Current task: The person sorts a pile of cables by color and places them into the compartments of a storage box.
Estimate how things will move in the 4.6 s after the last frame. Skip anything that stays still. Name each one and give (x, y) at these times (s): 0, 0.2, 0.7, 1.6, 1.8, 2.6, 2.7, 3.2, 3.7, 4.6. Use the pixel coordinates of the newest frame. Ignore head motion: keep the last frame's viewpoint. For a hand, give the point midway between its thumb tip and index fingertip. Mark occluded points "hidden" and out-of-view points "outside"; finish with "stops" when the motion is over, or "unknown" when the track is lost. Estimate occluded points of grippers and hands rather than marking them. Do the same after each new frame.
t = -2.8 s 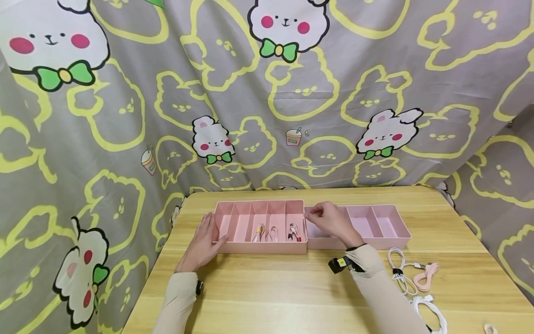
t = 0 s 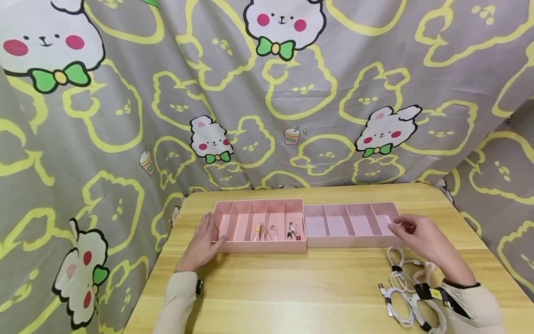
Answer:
right hand: (393, 226) (399, 231) (403, 246) (400, 263) (399, 264) (398, 271) (398, 272) (397, 270) (398, 267) (397, 262)

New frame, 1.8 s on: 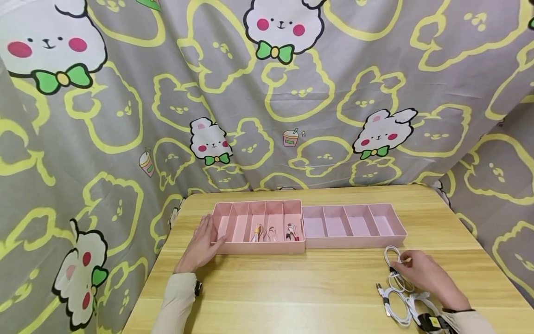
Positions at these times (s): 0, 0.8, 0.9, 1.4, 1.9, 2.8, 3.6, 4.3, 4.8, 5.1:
white cable bundled with a black strap: (395, 269) (393, 270) (393, 270) (393, 269) (392, 267) (392, 261) (386, 254) (378, 245) (371, 237) (366, 232)
right hand: (396, 264) (395, 271) (395, 271) (394, 270) (396, 267) (395, 261) (387, 254) (380, 246) (372, 238) (367, 233)

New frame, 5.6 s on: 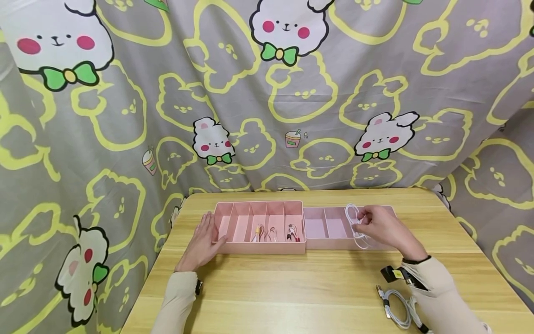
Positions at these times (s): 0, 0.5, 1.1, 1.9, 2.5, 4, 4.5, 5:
white cable bundled with a black strap: (356, 226) (346, 221) (333, 218) (321, 218) (318, 220) (318, 221) (315, 227) (318, 226)
right hand: (357, 227) (347, 221) (334, 218) (322, 220) (320, 222) (318, 223) (318, 221) (320, 217)

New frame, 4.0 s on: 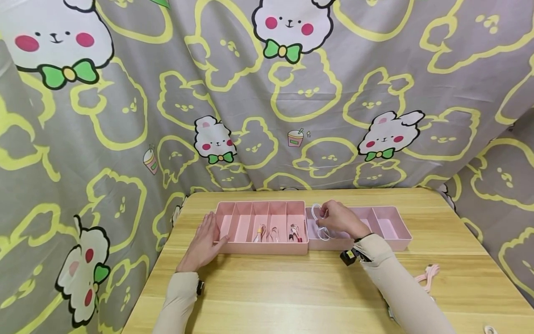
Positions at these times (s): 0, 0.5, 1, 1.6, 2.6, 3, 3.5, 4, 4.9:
right hand: (321, 224) (321, 222) (323, 217) (335, 214) (359, 226) (370, 235) (380, 246) (388, 264) (391, 301)

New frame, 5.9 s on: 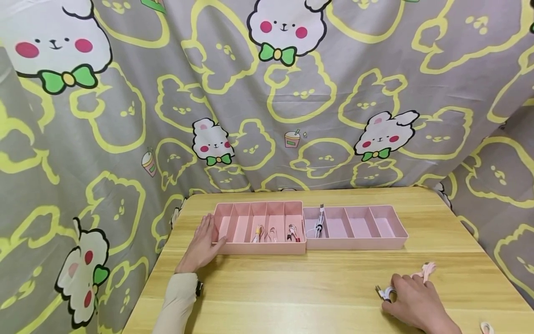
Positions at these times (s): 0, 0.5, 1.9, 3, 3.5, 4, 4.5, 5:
coiled white USB cable: (390, 298) (389, 290) (389, 274) (382, 252) (377, 245) (371, 236) (363, 228) (359, 225)
right hand: (391, 301) (388, 293) (385, 271) (379, 253) (375, 245) (370, 236) (363, 228) (359, 223)

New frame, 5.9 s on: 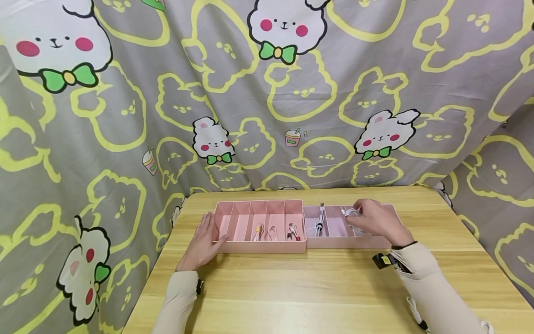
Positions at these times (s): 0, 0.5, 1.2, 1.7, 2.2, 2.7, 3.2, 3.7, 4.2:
coiled white USB cable: (352, 219) (348, 217) (343, 217) (342, 218) (342, 218) (342, 219) (340, 221) (337, 228) (337, 228)
right hand: (353, 216) (351, 217) (344, 214) stops

